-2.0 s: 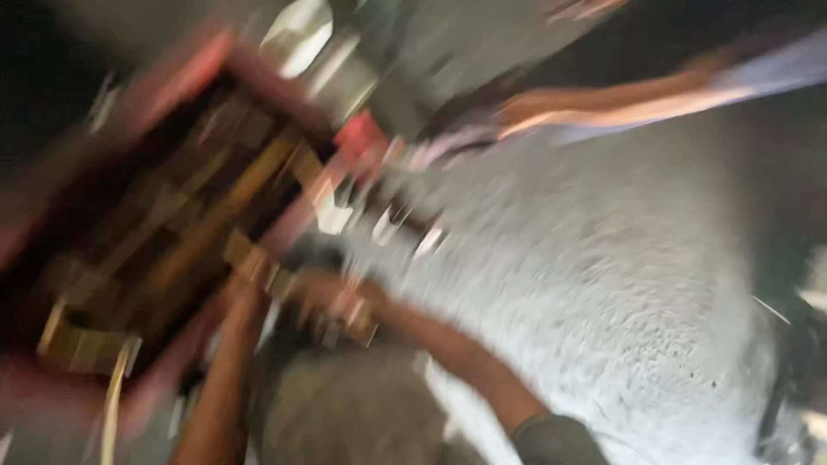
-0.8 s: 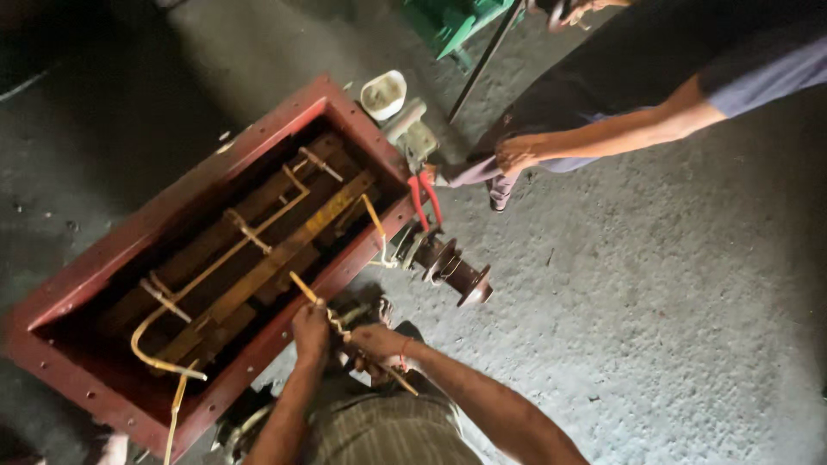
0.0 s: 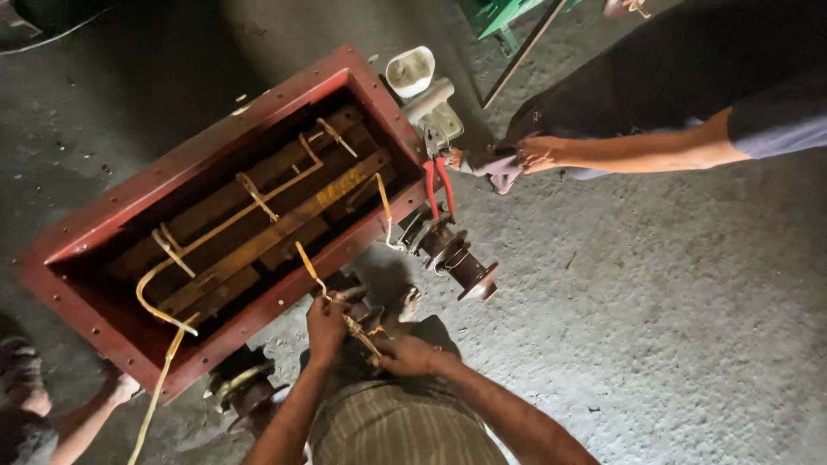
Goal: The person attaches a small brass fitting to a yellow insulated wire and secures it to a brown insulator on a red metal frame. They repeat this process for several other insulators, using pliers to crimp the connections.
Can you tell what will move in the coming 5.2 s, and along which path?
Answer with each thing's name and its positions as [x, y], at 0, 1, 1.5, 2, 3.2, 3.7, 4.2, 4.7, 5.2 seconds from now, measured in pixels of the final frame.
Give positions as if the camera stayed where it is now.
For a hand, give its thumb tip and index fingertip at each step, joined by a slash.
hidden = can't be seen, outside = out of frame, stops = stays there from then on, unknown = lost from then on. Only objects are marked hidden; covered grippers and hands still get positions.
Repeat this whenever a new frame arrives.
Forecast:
red-handled pliers: [437, 174] [437, 174] [404, 175] [372, 175] [334, 66] stops
bent yellow insulated wire: [385, 204] [385, 204] [385, 204] [385, 204] [385, 204] [386, 210] [416, 208] [433, 191] [427, 142]
brass threaded stud fitting: hidden hidden hidden hidden [483, 300] [489, 285] [441, 259] [513, 256] [521, 267]
left hand: [339, 298]/[342, 300] [423, 239]/[395, 227] [431, 168]/[385, 138] [411, 190]/[410, 158] [395, 273]/[380, 276] [388, 239]/[387, 256] [392, 204]/[401, 206] [419, 226]/[414, 194] [456, 235]/[465, 209]
right hand: [378, 362]/[369, 345] [488, 298]/[486, 283] [511, 298]/[517, 288] [489, 298]/[490, 290] [471, 297]/[473, 288] [483, 290]/[479, 280] [435, 274]/[425, 238] [507, 234]/[495, 229] [511, 276]/[511, 250]

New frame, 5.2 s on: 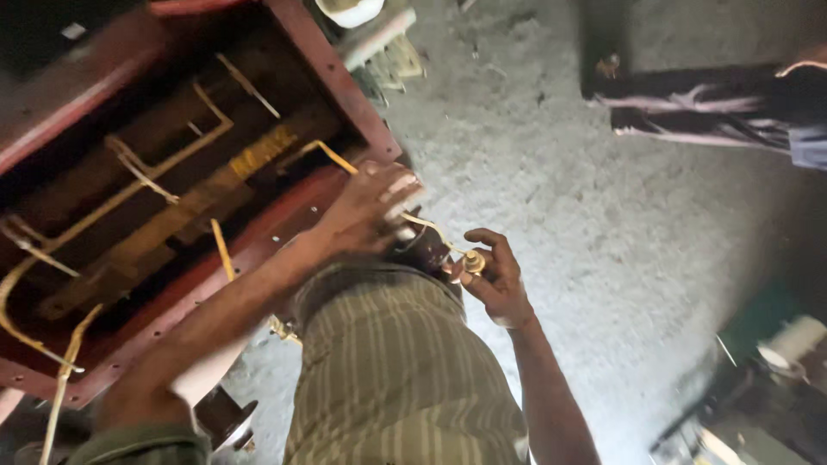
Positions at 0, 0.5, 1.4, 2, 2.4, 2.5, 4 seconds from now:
bent yellow insulated wire: [355, 173] [334, 167] [340, 159] [356, 159] [349, 150] [347, 152] [323, 154]
brass threaded stud fitting: [473, 264] [470, 274] [444, 266] [389, 249] [423, 245] [429, 246] [414, 243]
left hand: [405, 226]/[416, 197] [445, 248]/[453, 237] [427, 271]/[431, 258] [378, 252]/[382, 237] [407, 247]/[418, 225] [411, 253]/[421, 223] [401, 251]/[409, 231]
right hand: [461, 275]/[466, 240] [485, 263]/[462, 251] [437, 277]/[447, 253] [393, 255]/[385, 263] [412, 263]/[426, 234] [424, 261]/[426, 235] [414, 255]/[412, 238]

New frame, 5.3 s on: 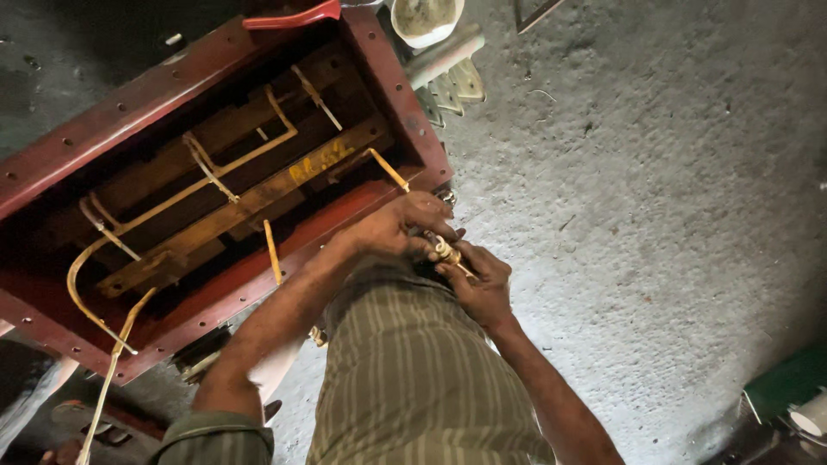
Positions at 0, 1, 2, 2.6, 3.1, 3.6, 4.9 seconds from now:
brass threaded stud fitting: [451, 256] [442, 264] [440, 265] [436, 264] [427, 237] [428, 231] [424, 227]
left hand: [432, 262]/[451, 236] [427, 259]/[430, 235] [420, 253]/[422, 225] [415, 248]/[415, 219] [408, 241]/[412, 215] [405, 231]/[414, 211] [405, 218]/[418, 195]
right hand: [445, 267]/[450, 249] [439, 256]/[426, 255] [436, 247]/[420, 247] [437, 241]/[421, 249] [421, 241]/[420, 228] [417, 238]/[423, 222] [420, 230]/[415, 222]

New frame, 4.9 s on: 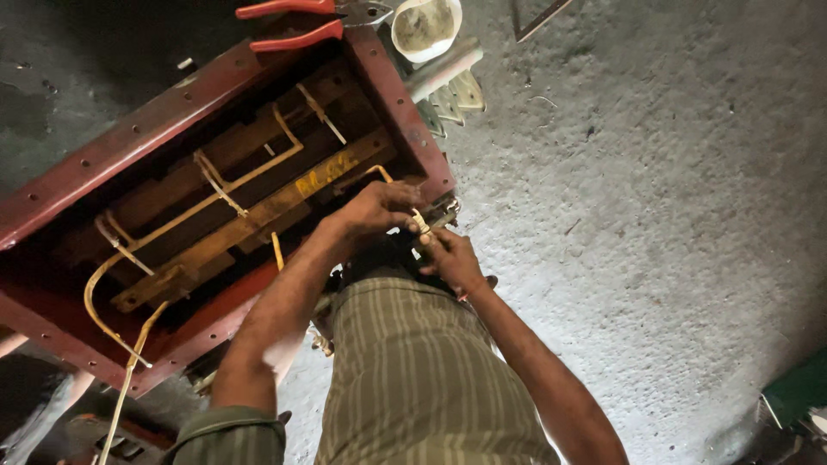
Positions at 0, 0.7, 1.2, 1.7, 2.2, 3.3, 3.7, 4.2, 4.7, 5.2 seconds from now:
bent yellow insulated wire: [385, 176] [394, 177] [388, 175] [389, 174] [388, 176] [406, 196] stops
brass threaded stud fitting: [429, 235] [466, 263] [448, 252] [463, 258] [470, 279] [441, 275] [430, 270] stops
brass threaded stud fitting: hidden hidden hidden hidden hidden hidden [346, 332] [266, 409] [225, 409] [218, 448]
left hand: [410, 227]/[422, 204] [427, 231]/[443, 212] [414, 213]/[430, 198] [412, 213]/[425, 195] [410, 220]/[421, 201] [394, 209]/[398, 173] [355, 326]/[347, 313] [274, 400]/[258, 394] [226, 407]/[216, 395] [230, 443]/[216, 428]
right hand: [425, 239]/[420, 231] [440, 226]/[438, 242] [415, 224]/[422, 205] [412, 212]/[415, 228] [429, 230]/[426, 240] [442, 248]/[437, 231] [468, 233]/[466, 221] [465, 235]/[468, 220] [304, 375]/[307, 353] [357, 404]/[358, 388]

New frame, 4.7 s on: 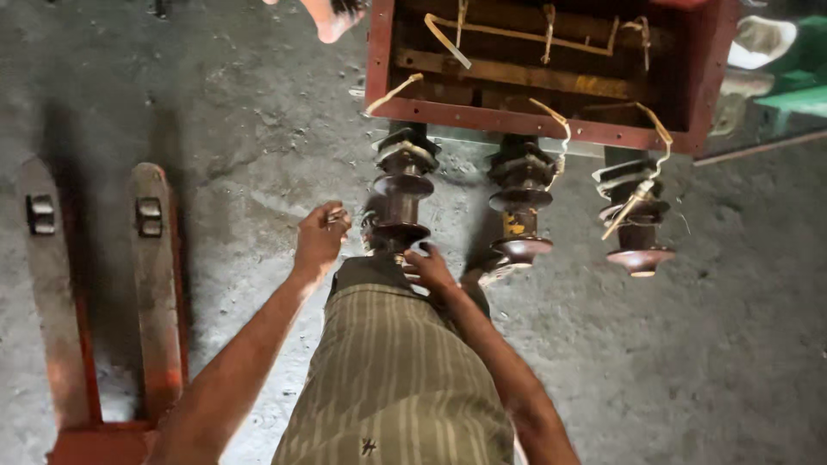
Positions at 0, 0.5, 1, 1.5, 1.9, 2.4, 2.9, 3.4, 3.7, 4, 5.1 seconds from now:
brass threaded stud fitting: [337, 220] [323, 235] [392, 314] [406, 241] [462, 84] [511, 19] outside [408, 97] [392, 105] [381, 117] hidden
left hand: [344, 217]/[340, 204] [336, 238]/[336, 218] [383, 321]/[389, 310] [381, 226]/[392, 217] [443, 106]/[466, 88] [507, 31]/[498, 29] outside [379, 86]/[406, 80] [363, 93]/[385, 91] [373, 115]/[380, 114] unknown
right hand: [409, 249]/[414, 242] [427, 311]/[432, 303] [409, 316]/[416, 304] [435, 271]/[432, 254] [410, 231]/[412, 225] [412, 233]/[418, 232] [402, 227]/[410, 230] [420, 128]/[427, 125] [409, 117]/[412, 114] [405, 111]/[402, 114] [579, 61]/[575, 64]

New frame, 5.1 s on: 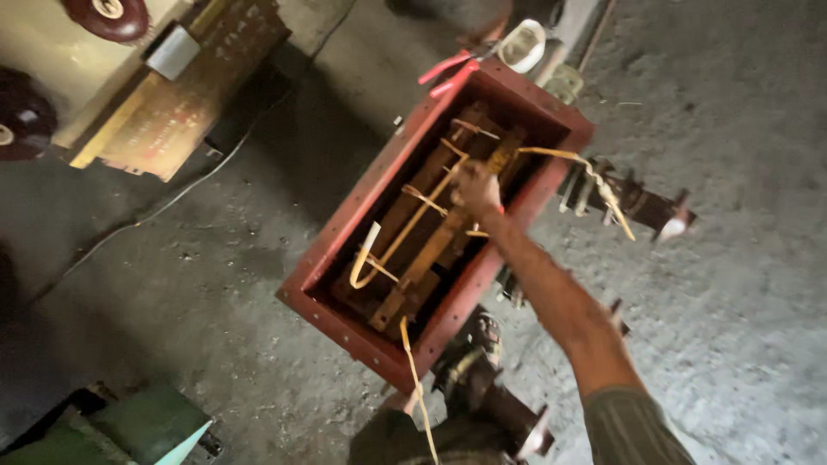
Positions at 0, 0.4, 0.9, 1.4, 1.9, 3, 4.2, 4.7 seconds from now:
red-handled pliers: [457, 67] [457, 72] [487, 175] [488, 448] outside outside [484, 269] [484, 284]
brass threaded stud fitting: hidden hidden hidden [406, 386] [410, 425] [390, 422] outside [326, 445]
right hand: [456, 169]/[455, 170] [448, 82]/[455, 96] [497, 220]/[496, 200] [516, 449]/[506, 396] outside/[481, 462] [476, 460]/[453, 430] [457, 257]/[500, 252] [477, 262]/[503, 261]

